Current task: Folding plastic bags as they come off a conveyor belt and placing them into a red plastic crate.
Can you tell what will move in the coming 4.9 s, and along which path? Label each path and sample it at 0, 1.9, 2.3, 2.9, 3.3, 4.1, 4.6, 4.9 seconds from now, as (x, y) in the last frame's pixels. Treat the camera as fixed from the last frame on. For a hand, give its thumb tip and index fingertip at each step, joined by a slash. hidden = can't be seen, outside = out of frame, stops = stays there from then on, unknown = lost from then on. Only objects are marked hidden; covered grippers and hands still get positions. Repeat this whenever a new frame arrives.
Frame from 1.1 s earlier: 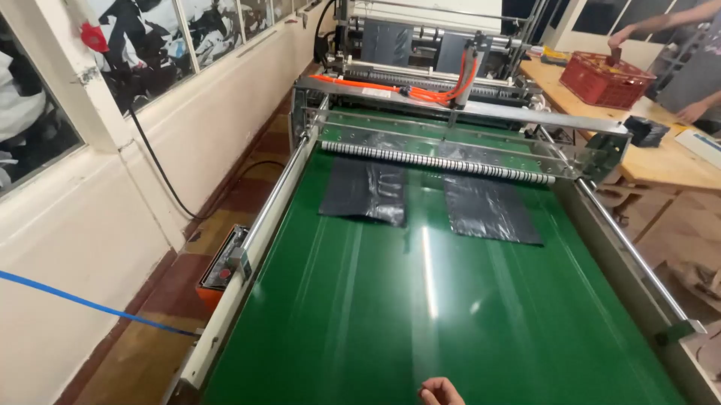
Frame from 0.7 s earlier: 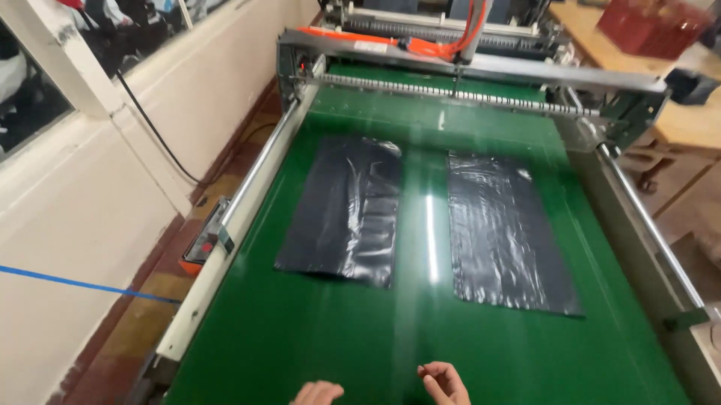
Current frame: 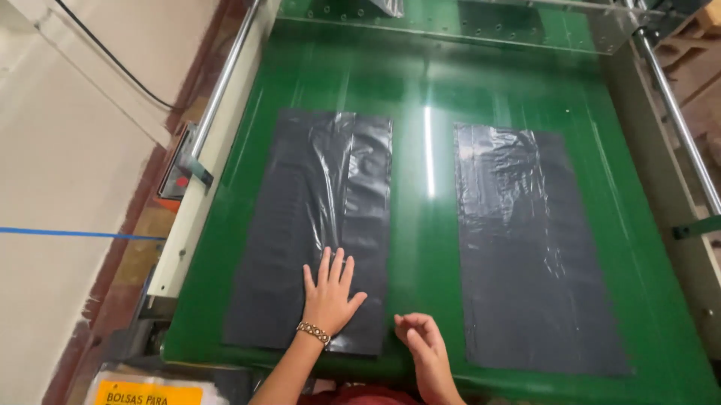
black plastic bag: (318, 225) (330, 243) (339, 223) (342, 222) (338, 217) (323, 239) (321, 241) (330, 255)
left hand: (366, 295)/(351, 258) (257, 325)/(263, 320) (295, 174)/(288, 165) (305, 182)/(297, 166) (307, 183)/(323, 191) (312, 235)/(301, 209) (294, 273)/(285, 234) (296, 296)/(298, 296)
right hand: (411, 328)/(407, 322) (408, 343)/(412, 312) (388, 201)/(390, 197) (383, 181)/(393, 153) (378, 176)/(382, 163) (333, 265)/(338, 234) (357, 245)/(376, 211) (308, 301)/(298, 277)

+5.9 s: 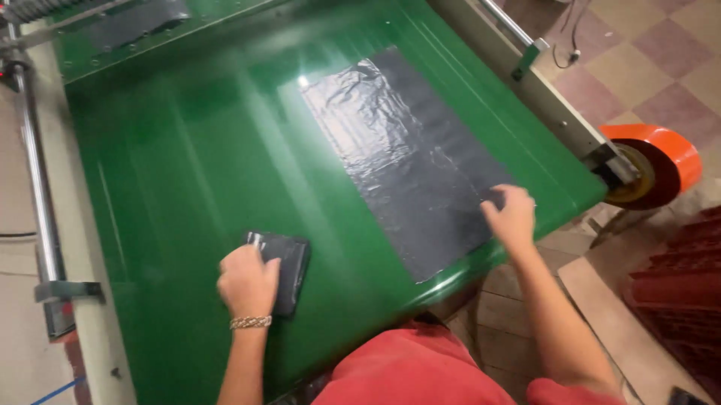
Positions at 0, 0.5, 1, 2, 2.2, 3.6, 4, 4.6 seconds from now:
black plastic bag: (408, 161) (407, 162) (415, 153) (390, 179) (389, 180) (403, 195) (404, 190) (424, 201)
left hand: (279, 263)/(262, 252) (436, 259)/(425, 218) (436, 259)/(430, 242) (336, 147)/(324, 149) (334, 147)/(325, 150) (327, 197)/(339, 196) (373, 215)/(343, 198) (429, 203)/(421, 218)
right hand: (482, 206)/(492, 194) (494, 208)/(515, 198) (507, 173)/(511, 144) (406, 120)/(424, 104) (401, 120)/(421, 100) (462, 175)/(456, 170) (470, 181)/(461, 176) (434, 243)/(418, 239)

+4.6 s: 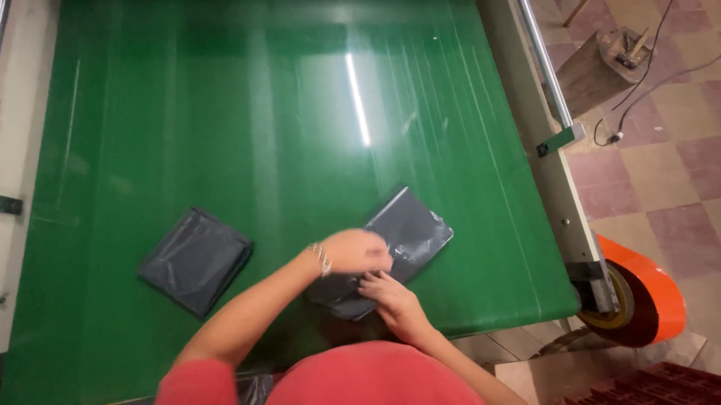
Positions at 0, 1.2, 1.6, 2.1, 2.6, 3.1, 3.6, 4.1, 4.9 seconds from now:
black plastic bag: (196, 261) (196, 261) (206, 260) (217, 276) (321, 401) outside outside outside hidden
black plastic bag: (389, 250) (308, 263) (207, 251) (219, 270) (328, 402) outside outside outside hidden
left hand: (389, 260)/(376, 269) (264, 258)/(251, 253) (185, 231)/(168, 234) (210, 252)/(199, 233) (316, 375)/(324, 373) outside outside/(481, 400) outside/(468, 400) outside
right hand: (380, 299)/(363, 290) (326, 266)/(336, 247) (224, 263)/(238, 249) (223, 282)/(249, 237) outside/(349, 388) outside outside outside outside

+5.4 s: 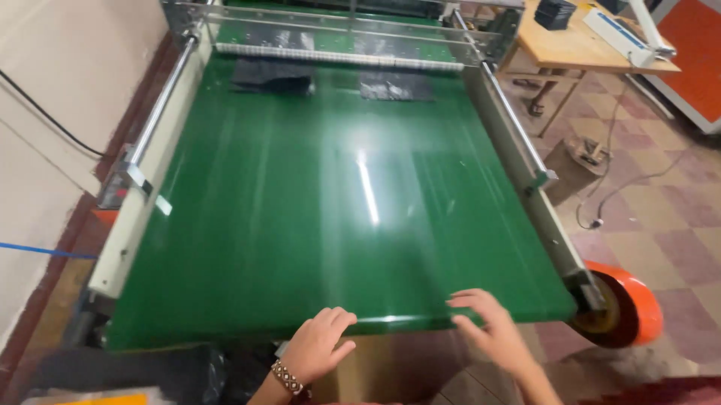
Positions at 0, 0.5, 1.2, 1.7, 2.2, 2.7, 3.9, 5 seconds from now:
black plastic bag: (274, 68) (274, 68) (246, 200) (235, 174) (236, 192) (236, 199) (246, 211) (266, 194)
left hand: (352, 343)/(352, 325) (257, 296)/(256, 278) (272, 202)/(270, 207) (263, 302)/(258, 295) (292, 288)/(286, 259) (300, 315)/(292, 273) (193, 295)/(196, 287) (270, 192)/(263, 197)
right hand: (457, 318)/(452, 306) (339, 275)/(338, 267) (329, 283)/(328, 275) (332, 271)/(330, 271) (323, 258)/(323, 267) (305, 256)/(323, 260) (341, 283)/(331, 293) (309, 178)/(310, 168)

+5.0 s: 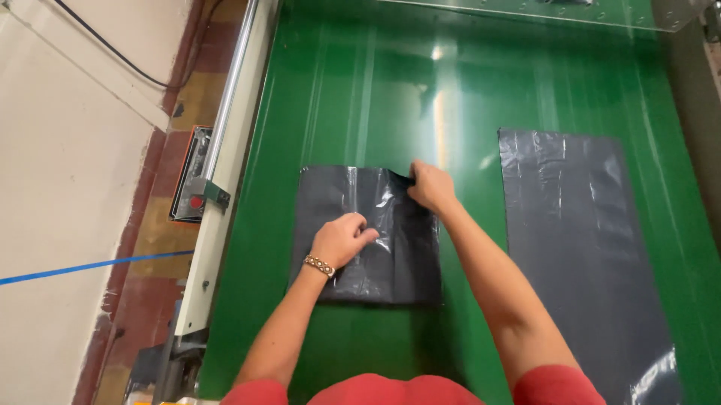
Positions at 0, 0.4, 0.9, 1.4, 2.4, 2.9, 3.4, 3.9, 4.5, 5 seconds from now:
black plastic bag: (367, 235) (362, 264) (360, 277) (356, 270) (379, 289) (388, 297) stops
black plastic bag: (580, 259) (580, 259) (580, 259) (580, 259) (580, 259) (566, 263) (580, 278) (532, 275) (519, 272) (523, 295)
left hand: (369, 225)/(359, 227) (280, 219)/(300, 224) (357, 266)/(354, 240) (311, 299)/(306, 283) (359, 282)/(347, 272) outside/(560, 378) (527, 390)/(527, 381) (498, 231)/(488, 221) (529, 248)/(512, 227) (441, 249)/(467, 257)
right hand: (412, 192)/(415, 177) (417, 290)/(413, 289) (361, 298)/(367, 263) (381, 285)/(395, 248) (525, 347)/(523, 335) (632, 366)/(646, 370) (689, 398)/(690, 373) (637, 264)/(615, 257) (563, 227)/(574, 215) (608, 334)/(607, 328)

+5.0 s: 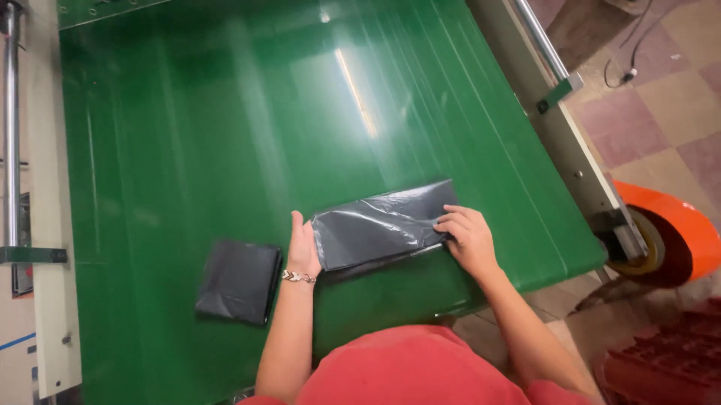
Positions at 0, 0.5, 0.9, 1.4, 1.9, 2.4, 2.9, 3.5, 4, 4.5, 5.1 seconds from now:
black plastic bag: (239, 281) (239, 281) (239, 281) (239, 281) (239, 281) (244, 277) (253, 304) outside outside outside outside
black plastic bag: (385, 227) (390, 230) (400, 250) (422, 232) (408, 252) (248, 264) (258, 294) outside outside outside outside
left hand: (294, 217)/(324, 214) (353, 276)/(346, 270) (390, 257)/(394, 263) (396, 219)/(380, 218) (379, 263)/(370, 253) (225, 255)/(206, 257) (251, 282)/(238, 273) outside outside (494, 397)/(490, 373) outside/(517, 396)
right hand: (446, 232)/(437, 228) (422, 260)/(407, 240) (403, 292)/(388, 277) (437, 250)/(435, 251) (406, 265)/(418, 231) (256, 271)/(267, 259) (251, 301)/(253, 238) outside outside outside outside

